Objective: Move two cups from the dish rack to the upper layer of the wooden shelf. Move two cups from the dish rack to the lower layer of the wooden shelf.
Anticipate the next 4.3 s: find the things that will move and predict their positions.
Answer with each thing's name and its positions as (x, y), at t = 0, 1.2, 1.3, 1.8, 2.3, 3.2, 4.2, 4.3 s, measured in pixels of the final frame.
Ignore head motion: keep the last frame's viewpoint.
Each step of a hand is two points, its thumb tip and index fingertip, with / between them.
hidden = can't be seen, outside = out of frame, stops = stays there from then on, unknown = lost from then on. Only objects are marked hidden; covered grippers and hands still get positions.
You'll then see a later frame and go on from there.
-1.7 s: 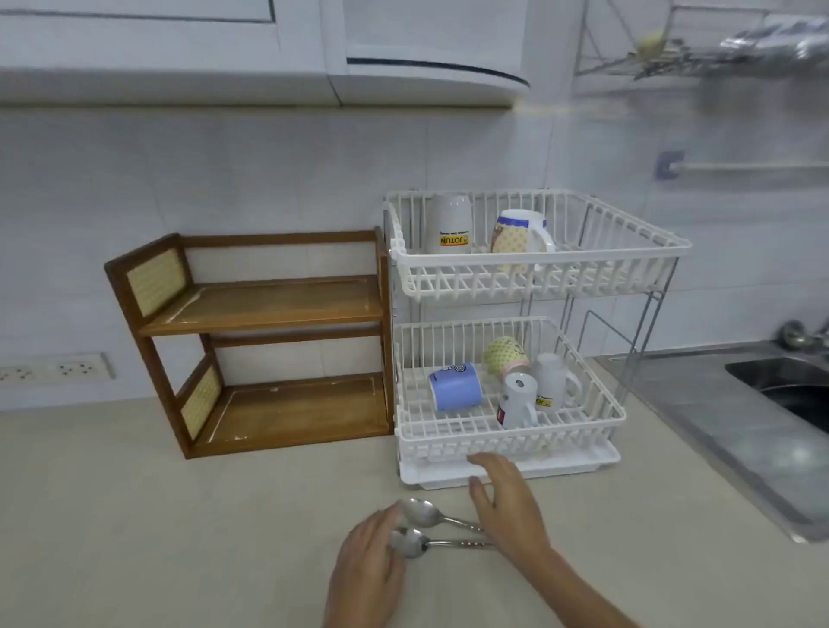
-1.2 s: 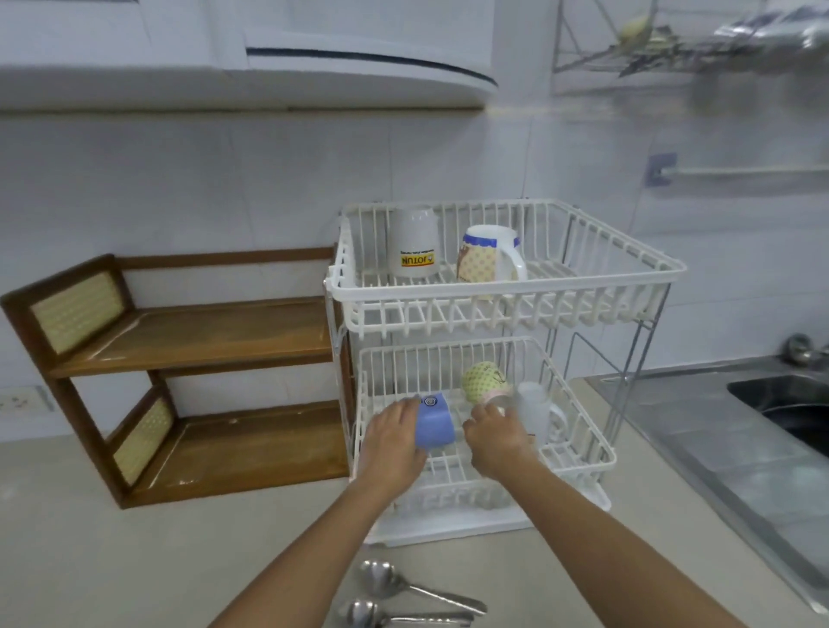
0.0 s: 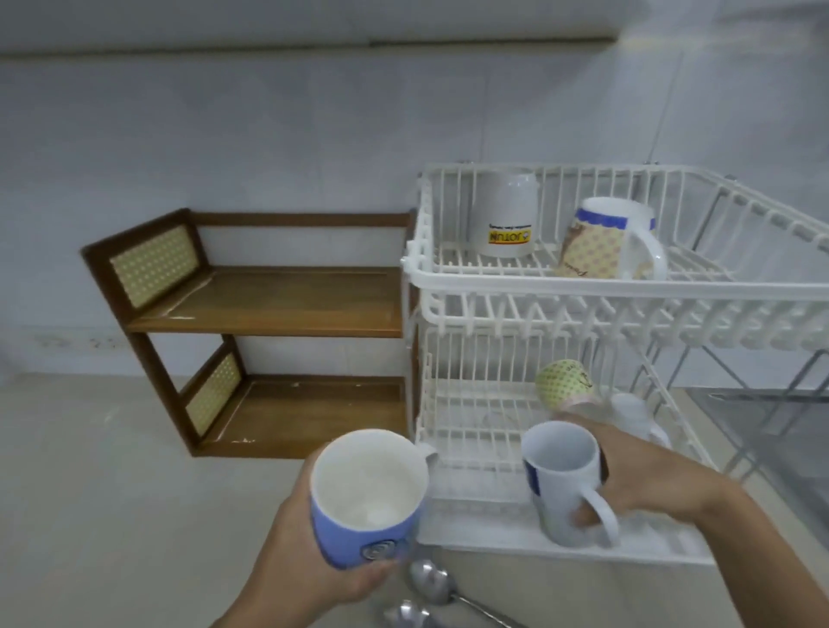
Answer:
blue cartoon-face mug: (369, 502) (210, 269) stops
slim white mug with red and blue logo: (563, 482) (280, 268) stops
white Jotun cup: (504, 215) (504, 215) (504, 215) (504, 215) (504, 215) (508, 218) (282, 133) (204, 265)
cream Eiffel Tower mug: (609, 243) (609, 243) (609, 243) (609, 243) (609, 243) (599, 264) (598, 162) (470, 205)
left hand: (380, 563)/(347, 449) (232, 274)/(201, 246) (231, 275)/(203, 249) (220, 258)/(187, 215) (220, 259)/(184, 219) (487, 194)/(553, 172) (324, 204)/(208, 113) (238, 303)/(158, 230)
right hand: (555, 521)/(526, 444) (255, 273)/(297, 241) (255, 273)/(297, 240) (265, 264)/(284, 226) (263, 256)/(285, 211) (627, 261)/(567, 229) (555, 135)/(562, 141) (453, 189)/(433, 175)

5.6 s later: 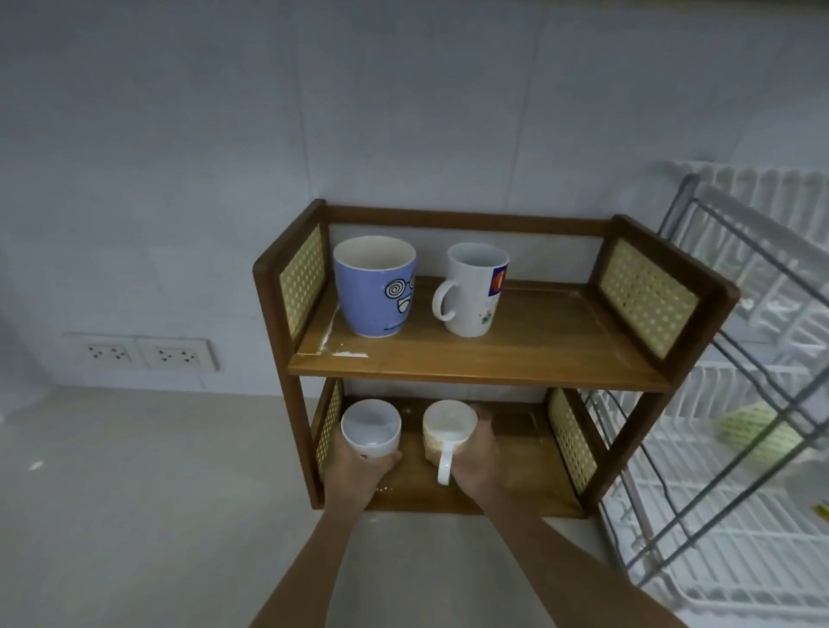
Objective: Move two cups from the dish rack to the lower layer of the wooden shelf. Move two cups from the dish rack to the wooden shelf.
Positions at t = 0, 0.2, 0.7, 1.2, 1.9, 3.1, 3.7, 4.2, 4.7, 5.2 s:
green dotted mug: (760, 434) (760, 434) (760, 434) (760, 434) (765, 426) outside (469, 519) (486, 480) (509, 447) (539, 445)
white Jotun mug with large handle: (811, 492) (811, 492) (811, 492) outside (819, 483) outside (607, 380) (579, 286) (600, 303) (600, 303)
left hand: (404, 453)/(349, 417) (404, 455)/(350, 419) (509, 532)/(516, 496) outside (799, 424)/(719, 404) outside/(679, 547) (505, 549)/(443, 455) (513, 510)/(468, 424) (540, 472)/(487, 400) (562, 469)/(514, 408)
right hand: (422, 458)/(465, 415) (432, 468)/(471, 419) (582, 564)/(573, 503) outside outside outside (572, 413)/(612, 355) (531, 276)/(595, 263) (593, 446)/(618, 409) (511, 604)/(547, 545)

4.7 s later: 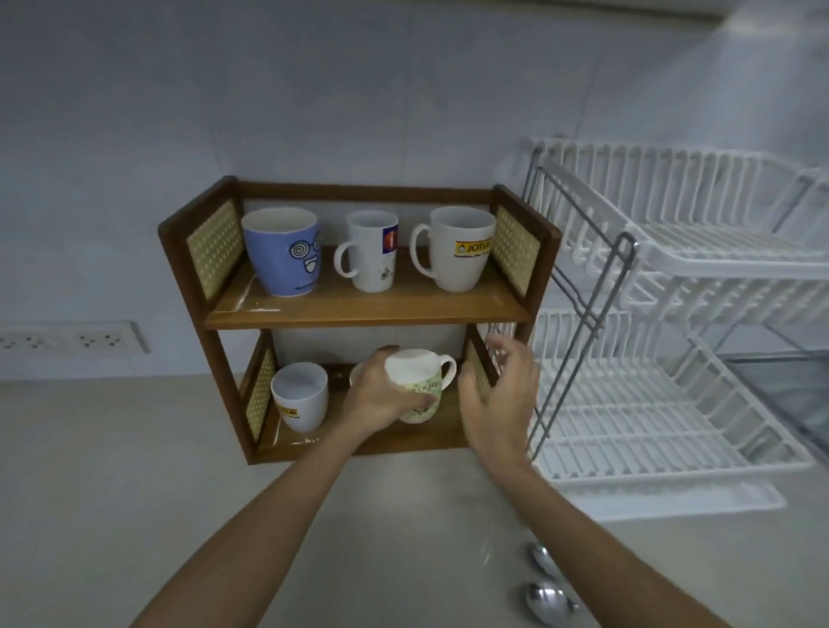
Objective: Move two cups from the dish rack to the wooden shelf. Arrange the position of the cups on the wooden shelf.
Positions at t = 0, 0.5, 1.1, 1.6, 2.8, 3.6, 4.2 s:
green dotted mug: (414, 385) (447, 387) (449, 389) (441, 394) stops
left hand: (438, 400)/(398, 350) (466, 403)/(427, 359) (465, 409)/(440, 369) (324, 214)/(281, 203) (290, 259)/(306, 209) (319, 238)/(283, 210) (398, 233)/(385, 199)
right hand: (466, 366)/(485, 336) (424, 515)/(457, 468) (428, 510)/(452, 474) (352, 212)/(349, 190) (361, 250)/(382, 231) (346, 245)/(381, 221) (434, 246)/(434, 199)

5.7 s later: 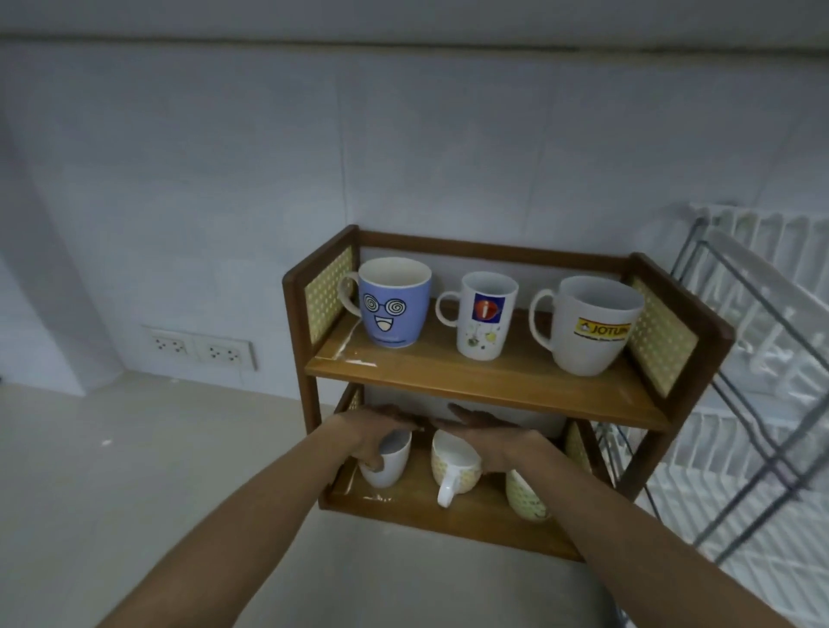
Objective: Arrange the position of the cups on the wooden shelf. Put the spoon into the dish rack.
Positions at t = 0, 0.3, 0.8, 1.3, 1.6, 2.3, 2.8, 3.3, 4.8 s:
white Jotun cup: (387, 456) (391, 450) (386, 449) (379, 436) (379, 436) (379, 436) (383, 453) stops
green dotted mug: (526, 495) (526, 495) (526, 495) (534, 484) (535, 483) (540, 479) stops
left hand: (382, 467)/(413, 420) (408, 458)/(393, 418) (401, 458)/(410, 408) (478, 477)/(465, 420) (476, 477)/(470, 424) (471, 477)/(461, 428) (424, 458)/(419, 401) (397, 456)/(406, 401) outside
right hand: (479, 464)/(437, 420) (467, 475)/(437, 412) (443, 470)/(462, 423) (500, 457)/(537, 428) (523, 493)/(514, 450) (546, 500)/(519, 449) (505, 497)/(492, 423) (454, 483)/(454, 419) outside

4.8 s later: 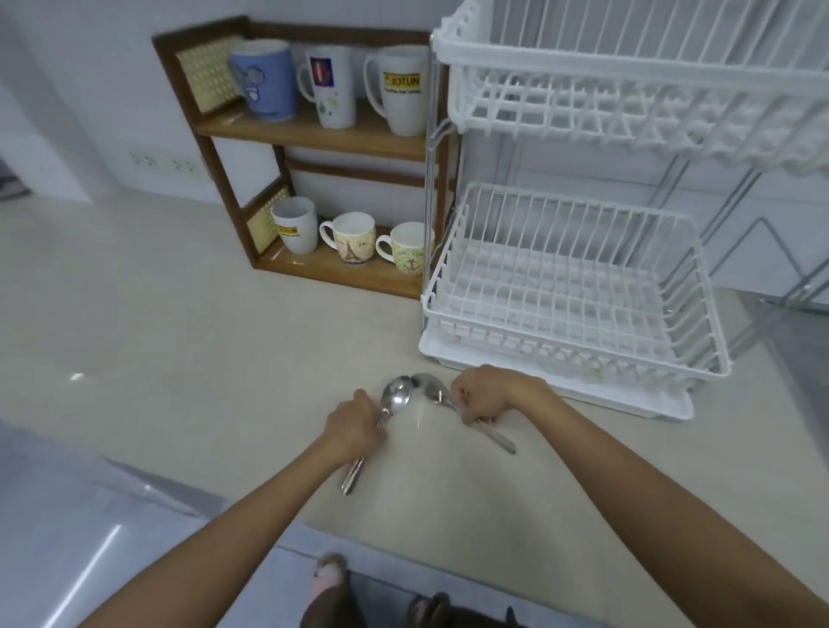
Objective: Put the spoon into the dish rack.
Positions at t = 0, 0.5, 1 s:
metal spoon: (456, 408) (540, 274) (519, 289)
metal spoon: (378, 423) (494, 275) (491, 289)
left hand: (380, 429)/(375, 424) (500, 279)/(503, 285) (488, 293)/(491, 299)
right hand: (470, 417)/(469, 411) (538, 284)/(541, 285) (522, 298)/(520, 296)

